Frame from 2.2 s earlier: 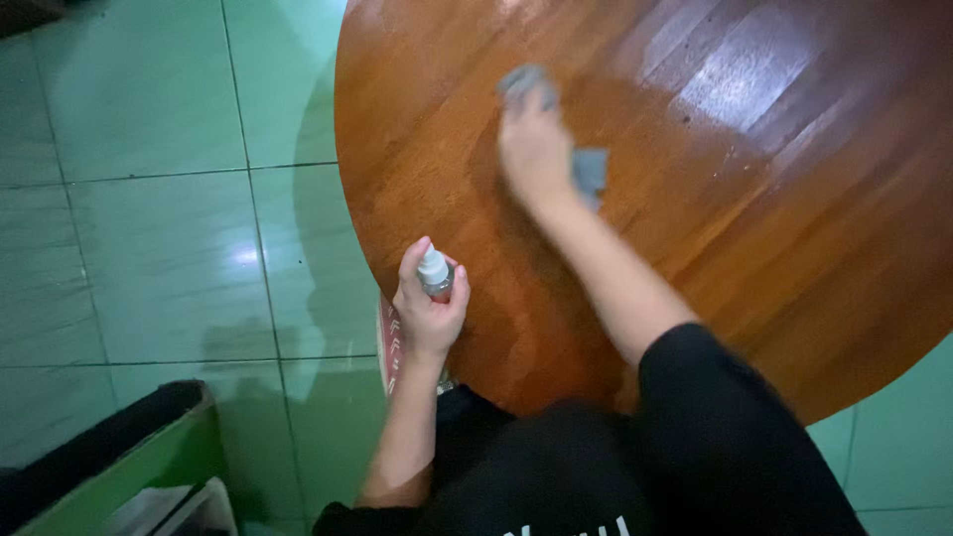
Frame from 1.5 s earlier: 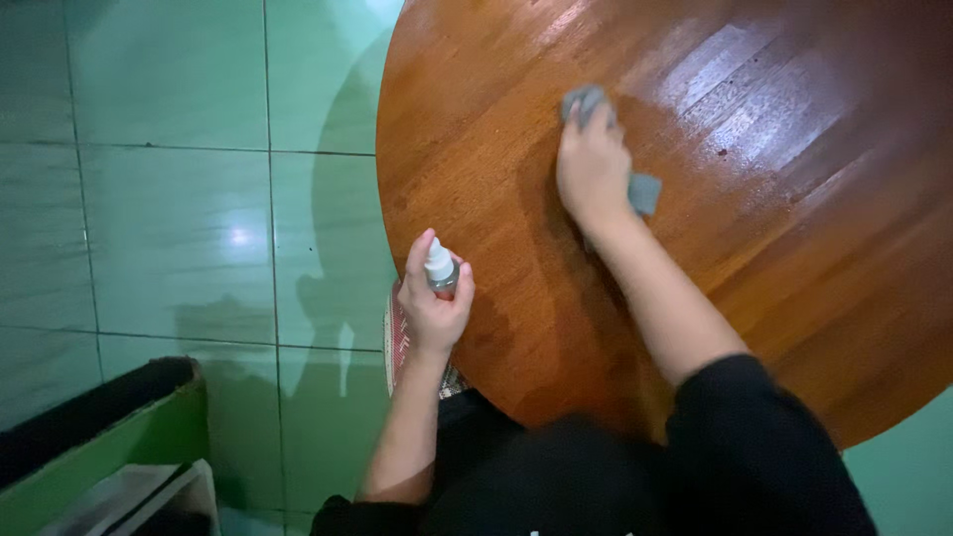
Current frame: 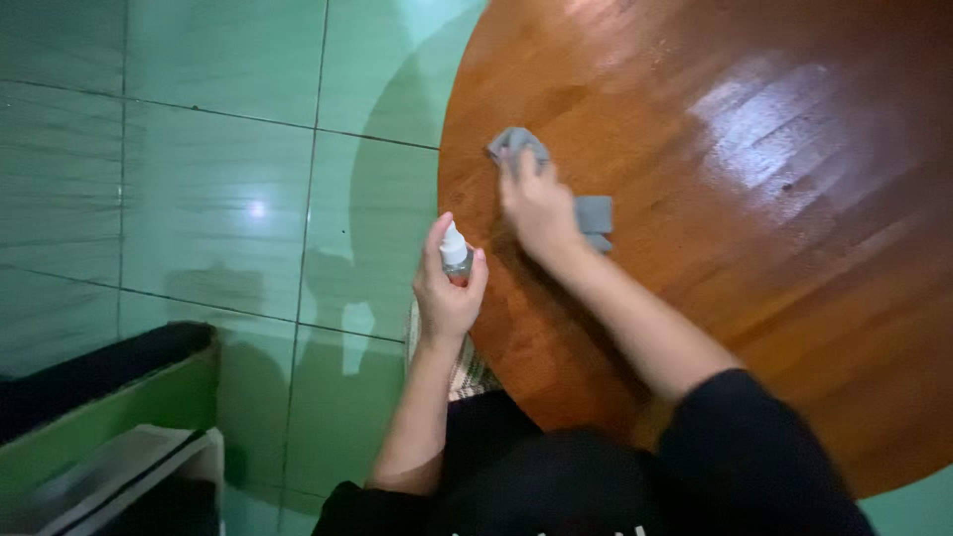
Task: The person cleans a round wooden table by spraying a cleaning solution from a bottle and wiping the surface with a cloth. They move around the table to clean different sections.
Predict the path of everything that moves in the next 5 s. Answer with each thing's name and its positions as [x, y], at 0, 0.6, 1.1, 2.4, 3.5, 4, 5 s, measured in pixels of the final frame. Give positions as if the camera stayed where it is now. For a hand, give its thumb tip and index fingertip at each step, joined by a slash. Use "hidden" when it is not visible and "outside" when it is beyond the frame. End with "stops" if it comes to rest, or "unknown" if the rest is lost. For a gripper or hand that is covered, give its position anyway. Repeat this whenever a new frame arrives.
small clear spray bottle: [456, 258] [448, 273] [436, 270] [450, 275] [497, 271] [524, 279] [525, 304]
gray cleaning cloth: [554, 188] [568, 138] [551, 107] [576, 89] [625, 131] [642, 124] [590, 105]
left hand: [480, 253]/[448, 218] [471, 266]/[440, 232] [461, 263]/[428, 232] [475, 270]/[444, 236] [520, 265]/[496, 227] [547, 274]/[525, 238] [546, 299]/[523, 264]
right hand: [521, 174]/[517, 145] [522, 141]/[515, 106] [504, 108]/[508, 77] [530, 65]/[540, 44] [598, 116]/[601, 73] [601, 104]/[620, 74] [554, 83]/[561, 48]

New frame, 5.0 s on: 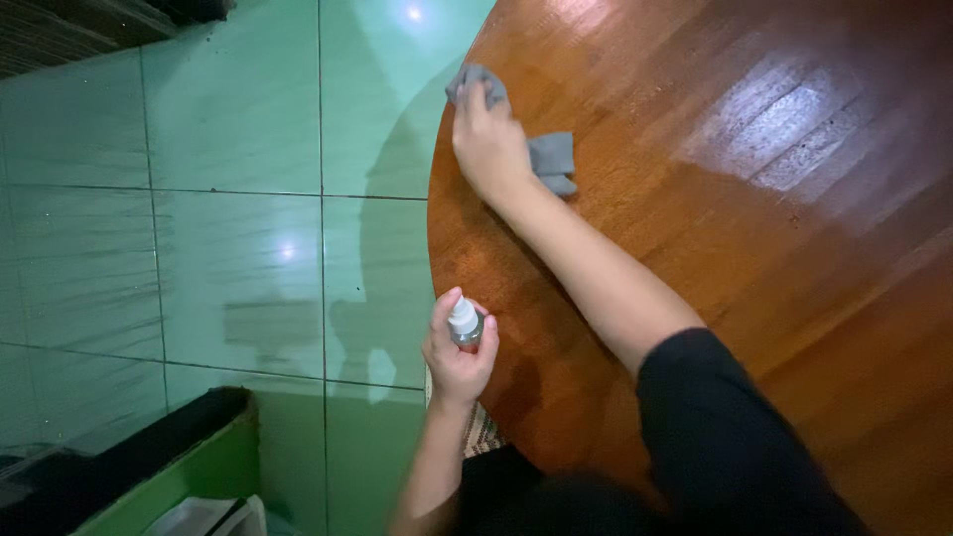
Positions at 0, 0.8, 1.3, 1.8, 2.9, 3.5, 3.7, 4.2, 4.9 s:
small clear spray bottle: [466, 326] [463, 329] [466, 326] [471, 321] [476, 276] [479, 261] [476, 255] [494, 245] [630, 184]
gray cleaning cloth: [517, 132] [533, 100] [548, 134] [562, 173] [600, 131] [589, 100] [611, 151] [653, 138] [677, 159]
left hand: [491, 319]/[456, 289] [488, 321]/[455, 290] [491, 319]/[457, 288] [497, 316]/[464, 282] [500, 274]/[471, 236] [505, 260]/[475, 221] [502, 254]/[473, 214] [519, 246]/[493, 203] [655, 185]/[637, 129]
right hand: [480, 119]/[479, 88] [483, 71]/[496, 47] [513, 112]/[521, 85] [530, 146]/[535, 112] [566, 101]/[577, 75] [557, 80]/[572, 54] [575, 123]/[587, 94] [618, 109]/[632, 74] [674, 122]/[671, 97]

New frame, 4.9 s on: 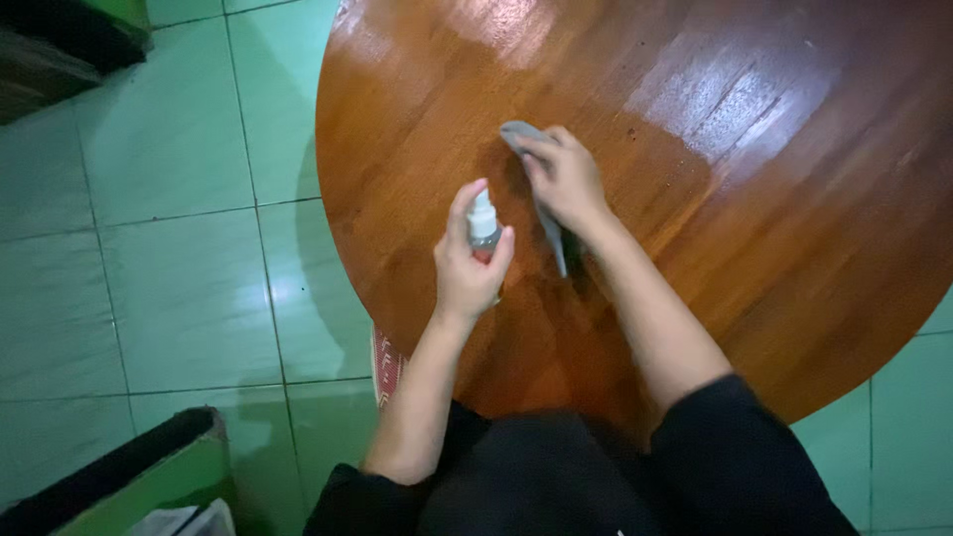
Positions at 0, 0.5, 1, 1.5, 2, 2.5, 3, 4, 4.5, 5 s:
small clear spray bottle: [482, 232] [541, 189] [540, 190] [452, 251] [400, 252] [398, 254] [419, 248] [451, 249] [462, 243] [487, 249]
gray cleaning cloth: [541, 191] [598, 219] [591, 226] [557, 126] [501, 144] [515, 164] [585, 180] [654, 186] [668, 189] [675, 218]
left hand: [508, 229]/[477, 183] [564, 193]/[544, 146] [562, 194]/[542, 148] [475, 249]/[446, 208] [425, 250]/[390, 209] [424, 252]/[389, 211] [445, 248]/[416, 206] [477, 249]/[454, 203] [486, 247]/[467, 199] [509, 253]/[493, 205]
right hand: [532, 156]/[525, 134] [611, 160]/[591, 143] [602, 170]/[584, 152] [526, 79]/[543, 70] [477, 127]/[479, 95] [480, 134]/[493, 112] [561, 152]/[576, 112] [635, 146]/[657, 126] [647, 146]/[666, 141] [657, 198]/[676, 161]

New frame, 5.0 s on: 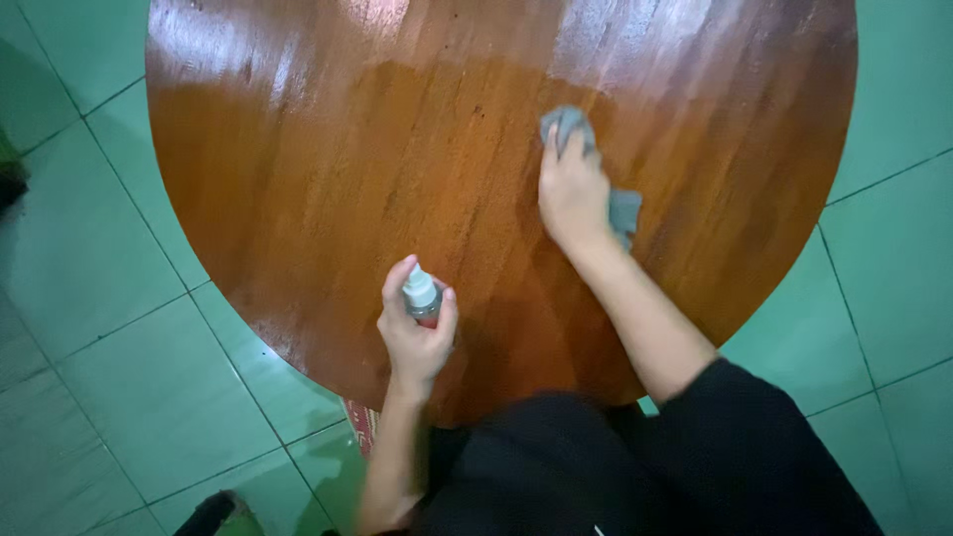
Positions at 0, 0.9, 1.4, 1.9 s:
small clear spray bottle: [423, 299] [468, 278] [490, 283] [497, 290]
gray cleaning cloth: [596, 176] [629, 217] [674, 238] [710, 209]
left hand: [447, 290]/[408, 257] [492, 274]/[458, 239] [514, 279]/[483, 242] [521, 281]/[492, 247]
right hand: [572, 164]/[572, 122] [607, 198]/[606, 162] [643, 214]/[644, 176] [671, 184]/[679, 156]

